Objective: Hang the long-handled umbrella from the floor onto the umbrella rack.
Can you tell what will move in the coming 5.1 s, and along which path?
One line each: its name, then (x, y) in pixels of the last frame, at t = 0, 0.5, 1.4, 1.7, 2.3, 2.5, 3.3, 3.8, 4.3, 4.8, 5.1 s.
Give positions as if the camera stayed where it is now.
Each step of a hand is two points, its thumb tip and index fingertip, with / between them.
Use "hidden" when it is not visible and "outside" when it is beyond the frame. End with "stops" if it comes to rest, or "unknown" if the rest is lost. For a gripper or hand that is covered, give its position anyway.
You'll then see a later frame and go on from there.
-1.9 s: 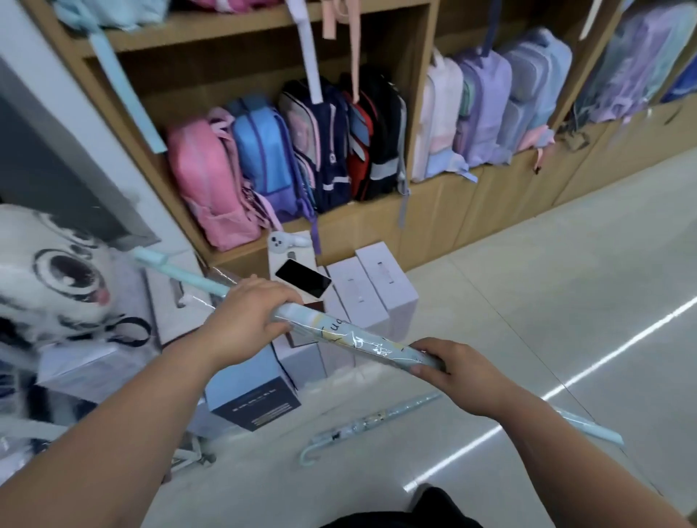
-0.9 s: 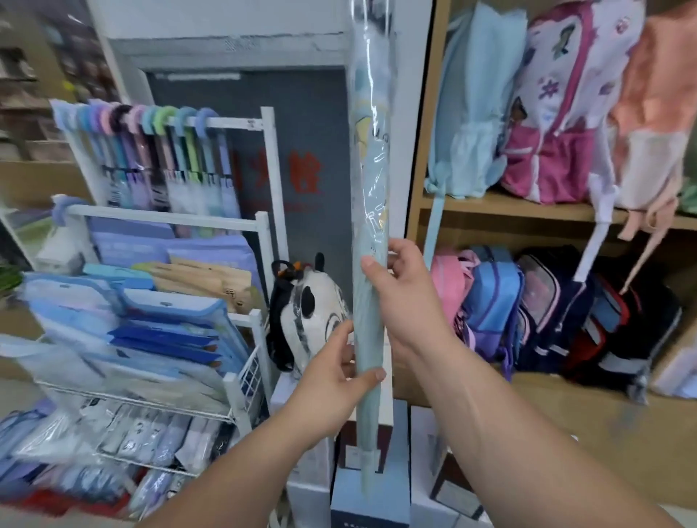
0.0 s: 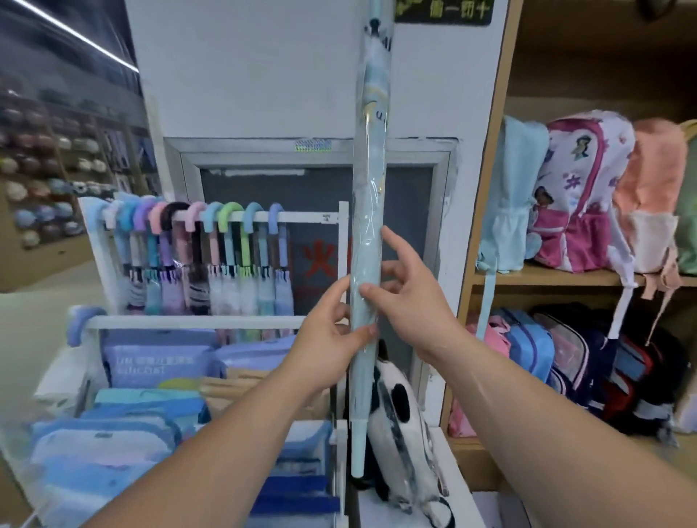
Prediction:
mint green long-handled umbrella in plastic sleeve: (369, 191) (352, 128) outside (292, 2) (295, 39) (297, 47) (292, 111) (302, 150) (305, 189) (302, 200) (302, 206)
left hand: (376, 325)/(366, 273) (359, 257)/(357, 203) (308, 131)/(302, 72) (306, 128)/(301, 72) (306, 166)/(296, 109) (307, 170)/(295, 114) (296, 120)/(282, 94) (305, 158)/(300, 140) (310, 181)/(306, 159) (299, 137)/(292, 107) (301, 150)/(298, 123)
right hand: (361, 283)/(382, 223) (350, 205)/(367, 152) (300, 82)/(310, 27) (300, 80)/(310, 29) (301, 124)/(313, 73) (299, 134)/(311, 83) (296, 186)/(306, 129) (302, 136)/(310, 118) (303, 162)/(317, 117) (302, 177)/(300, 137) (305, 142)/(315, 115)

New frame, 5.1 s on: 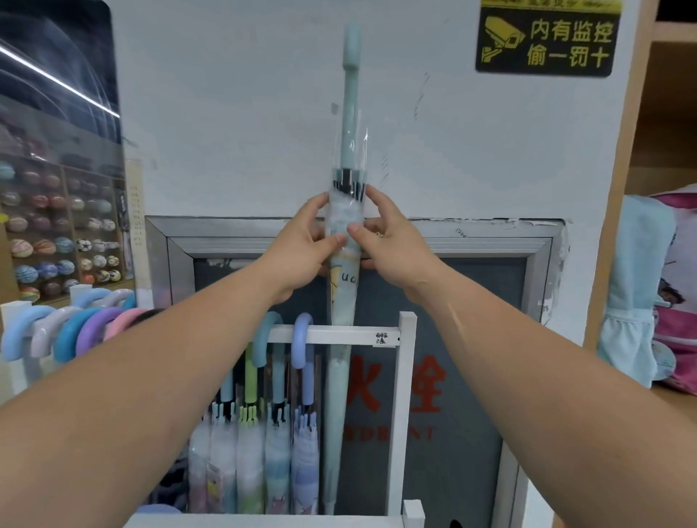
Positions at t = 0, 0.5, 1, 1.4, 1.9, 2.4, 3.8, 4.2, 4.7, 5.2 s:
mint green long-handled umbrella in plastic sleeve: (342, 318) (341, 374) (342, 404) (334, 433) (343, 479) (345, 494) (330, 493) stops
left hand: (344, 236)/(340, 197) (341, 273)/(340, 250) (341, 276)/(348, 258) (345, 309)/(349, 300) (327, 258)/(333, 248) (336, 313)/(343, 306) outside/(397, 469) unknown
right hand: (351, 226)/(365, 187) (346, 270)/(353, 212) (347, 243)/(352, 221) (332, 238)/(340, 212) (331, 290)/(331, 266) (324, 359)/(330, 313) outside/(519, 514) unknown

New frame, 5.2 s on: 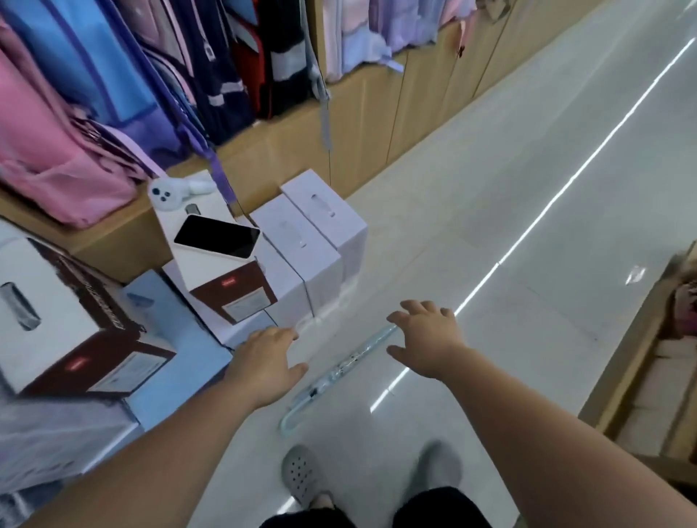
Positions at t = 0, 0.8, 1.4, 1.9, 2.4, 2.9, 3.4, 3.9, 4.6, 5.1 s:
mint green long-handled umbrella in plastic sleeve: (348, 364) (359, 354) (361, 357) (397, 336) (480, 236) (323, 185) outside hidden hidden hidden
left hand: (309, 362)/(296, 333) (344, 366)/(335, 350) (333, 373)/(335, 367) (363, 349)/(364, 339) (446, 239)/(435, 208) (294, 186)/(289, 172) unknown
right hand: (386, 346)/(388, 313) (369, 348)/(366, 335) (367, 350)/(361, 346) (409, 326)/(404, 321) (535, 226)/(524, 213) (387, 214)/(376, 196) outside unknown

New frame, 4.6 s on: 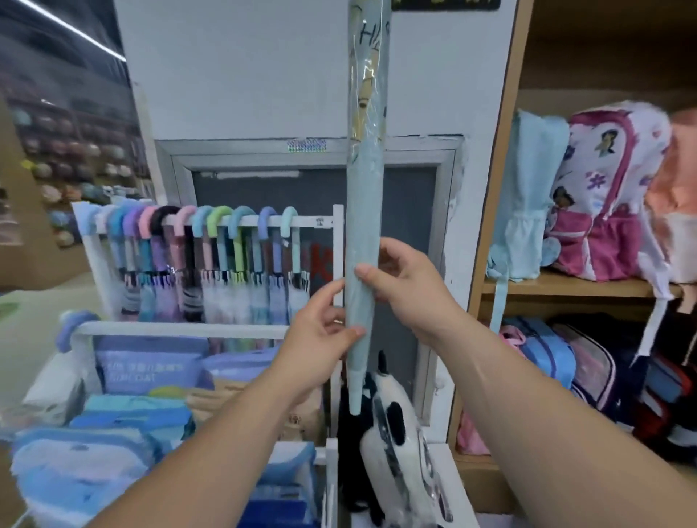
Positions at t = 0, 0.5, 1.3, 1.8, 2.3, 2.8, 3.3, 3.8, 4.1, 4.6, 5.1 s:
mint green long-handled umbrella in plastic sleeve: (367, 114) (326, 55) outside (302, 20) (312, 88) (316, 122) (312, 162) (316, 199) (316, 211) (315, 240) (315, 269)
left hand: (361, 325)/(356, 277) (337, 231)/(331, 194) (322, 144)/(320, 109) (319, 170)/(316, 142) (312, 141)/(308, 132) (319, 149)/(316, 135) (322, 189)/(318, 171) (317, 150)/(306, 138) (320, 160)/(313, 148) (325, 192)/(322, 169) (319, 191)/(321, 181)
right hand: (360, 265)/(356, 250) (327, 171)/(333, 137) (319, 91)/(324, 47) (316, 128)/(321, 90) (314, 186)/(321, 158) (312, 208)/(323, 185) (312, 151)/(316, 140) (314, 191)/(321, 185) (316, 192)/(327, 188) (320, 176)/(322, 166) (319, 193)/(320, 185)

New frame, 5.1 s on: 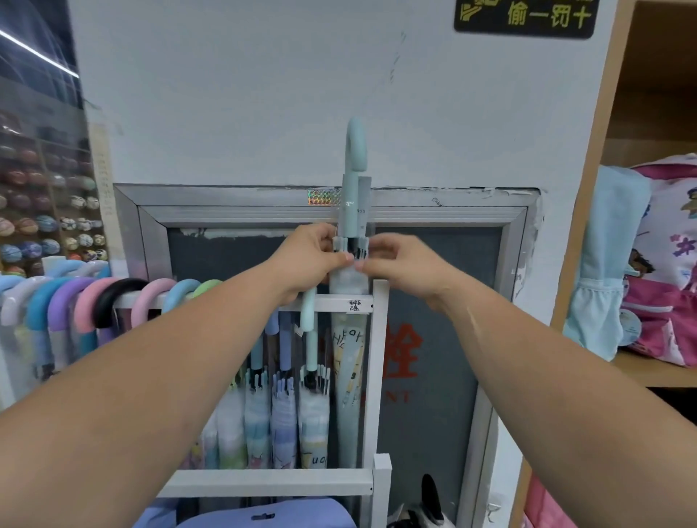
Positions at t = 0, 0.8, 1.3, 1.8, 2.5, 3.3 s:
mint green long-handled umbrella in plastic sleeve: (348, 376) (347, 401) (353, 440) (342, 457) (349, 458) (340, 462)
left hand: (352, 259)/(354, 244) (355, 293)/(359, 278) (335, 226)/(344, 222) (352, 284)/(353, 283) (357, 318)/(347, 273) (331, 350)/(317, 284)
right hand: (355, 263)/(354, 250) (359, 206)/(353, 190) (346, 270)/(339, 250) (344, 317)/(344, 293) (380, 319)/(377, 303) (377, 326)/(388, 300)

